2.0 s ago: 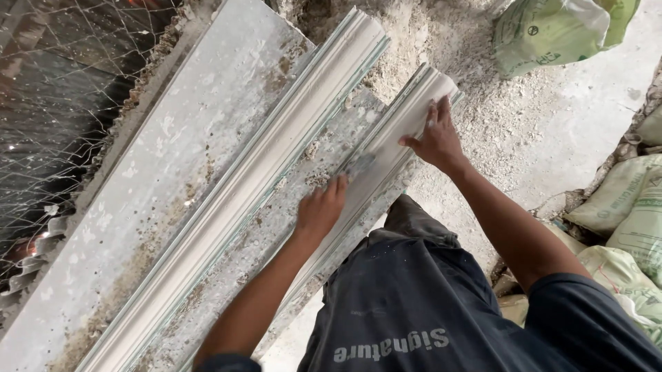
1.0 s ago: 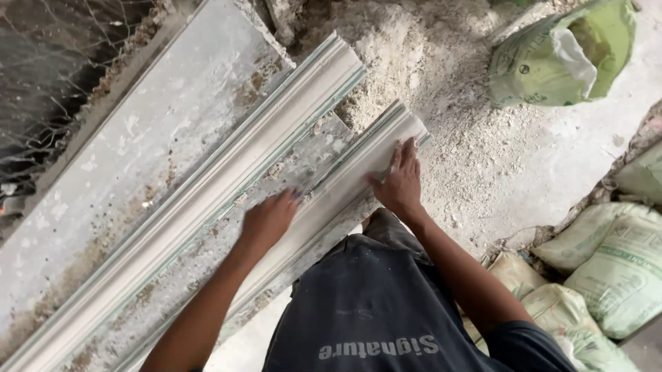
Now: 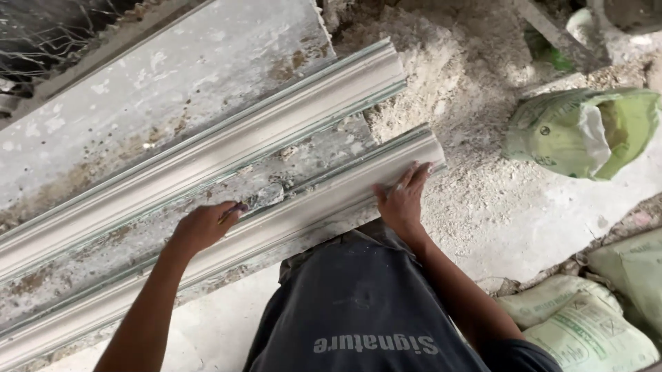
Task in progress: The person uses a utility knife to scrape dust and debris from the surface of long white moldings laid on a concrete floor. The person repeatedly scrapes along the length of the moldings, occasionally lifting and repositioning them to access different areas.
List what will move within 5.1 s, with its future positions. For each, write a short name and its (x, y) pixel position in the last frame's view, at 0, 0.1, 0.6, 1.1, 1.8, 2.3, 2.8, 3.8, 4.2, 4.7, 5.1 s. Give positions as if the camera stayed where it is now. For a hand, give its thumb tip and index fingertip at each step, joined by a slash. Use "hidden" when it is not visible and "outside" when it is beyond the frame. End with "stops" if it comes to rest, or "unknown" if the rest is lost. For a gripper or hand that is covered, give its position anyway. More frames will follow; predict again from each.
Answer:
metal scraper with purple handle: (251, 204) (256, 200) (407, 117) (355, 132) (231, 229) (156, 353) outside outside outside (7, 354) (7, 352)
left hand: (243, 215)/(245, 207) (247, 211)/(251, 205) (390, 134)/(393, 121) (338, 149)/(357, 135) (235, 249)/(221, 231) (168, 367)/(158, 358) outside outside outside (6, 359)/(5, 352) (8, 354)/(9, 349)
right hand: (372, 186)/(417, 165) (372, 185)/(417, 165) (378, 190)/(422, 165) (372, 185)/(416, 160) (392, 180)/(425, 159) (192, 288)/(194, 280) outside/(152, 371) outside/(28, 370) (2, 366)/(4, 353) (5, 362)/(12, 348) (2, 362)/(9, 349)

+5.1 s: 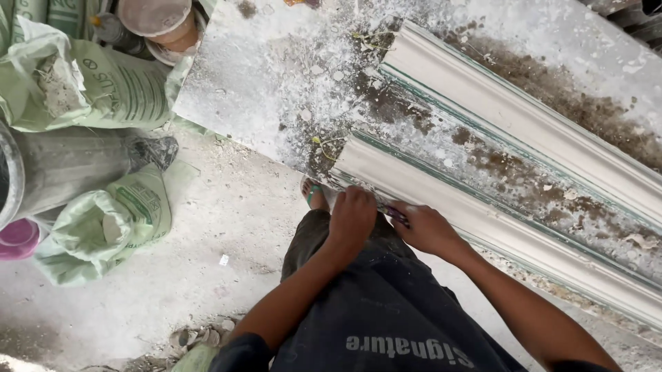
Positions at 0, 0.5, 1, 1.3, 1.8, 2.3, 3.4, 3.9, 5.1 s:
metal scraper with purple handle: (383, 208) (360, 187) (384, 161) (397, 174) (445, 195) (450, 202) (466, 218) (475, 219) (497, 213)
left hand: (366, 207)/(363, 199) (377, 214)/(376, 200) (367, 171)/(358, 153) (384, 176)/(384, 162) (432, 200)/(438, 192) (438, 210)/(446, 198) (438, 220)/(462, 212) (462, 222)/(465, 214) (494, 221)/(488, 206)
right hand: (390, 222)/(384, 203) (371, 216)/(383, 186) (474, 239)/(500, 236) (520, 228)/(557, 242) (519, 223)/(559, 233) (522, 225)/(563, 232) (518, 225)/(554, 232) (511, 222)/(547, 229) (502, 217)/(527, 221)

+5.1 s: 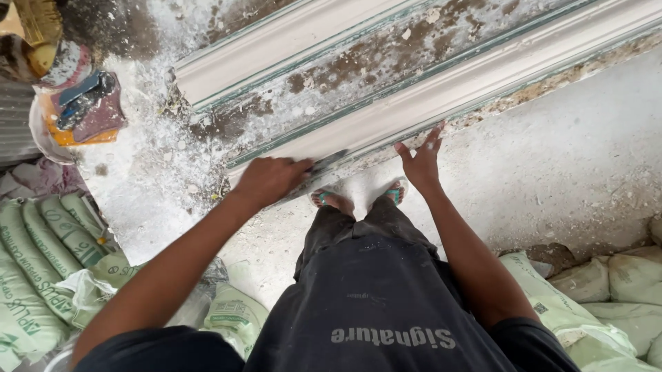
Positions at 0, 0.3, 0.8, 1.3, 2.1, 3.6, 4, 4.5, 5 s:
metal scraper with purple handle: (317, 165) (342, 156) (338, 148) (367, 163) (403, 188) (504, 131) (470, 149) (522, 148) (602, 125)
left hand: (308, 176)/(309, 164) (331, 165)/(334, 152) (331, 156)/(332, 143) (350, 168)/(360, 156) (375, 215)/(394, 188) (495, 136)/(495, 132) (462, 156)/(457, 151) (513, 154)/(505, 152) (586, 135)/(589, 123)
right hand: (395, 146)/(438, 128) (395, 144)/(442, 128) (373, 150)/(415, 136) (432, 169)/(458, 144) (458, 195)/(457, 202) (505, 147)/(530, 134) (540, 182)/(555, 169) (551, 179)/(559, 166) (604, 138)/(640, 120)

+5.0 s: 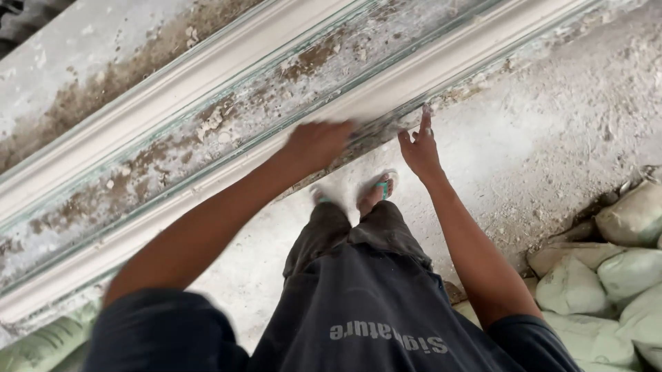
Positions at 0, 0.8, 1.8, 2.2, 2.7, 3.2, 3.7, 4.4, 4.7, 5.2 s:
metal scraper with purple handle: (357, 130) (377, 136) (331, 166) (326, 166) (390, 143) (380, 153) (460, 84) (433, 100) (350, 151) (408, 116)
left hand: (343, 144)/(347, 131) (357, 154)/(365, 136) (319, 184)/(320, 170) (316, 184)/(322, 172) (381, 160)/(383, 158) (371, 165)/(374, 157) (448, 100)/(459, 77) (406, 115)/(413, 102) (331, 169)/(340, 152) (387, 129)/(398, 115)
right hand: (401, 129)/(429, 102) (409, 143)/(419, 114) (447, 125)/(471, 99) (460, 112)/(500, 86) (443, 122)/(474, 98) (427, 132)/(453, 103) (447, 144)/(459, 129) (493, 87)/(503, 73) (518, 85)/(515, 86) (497, 88)/(496, 69)

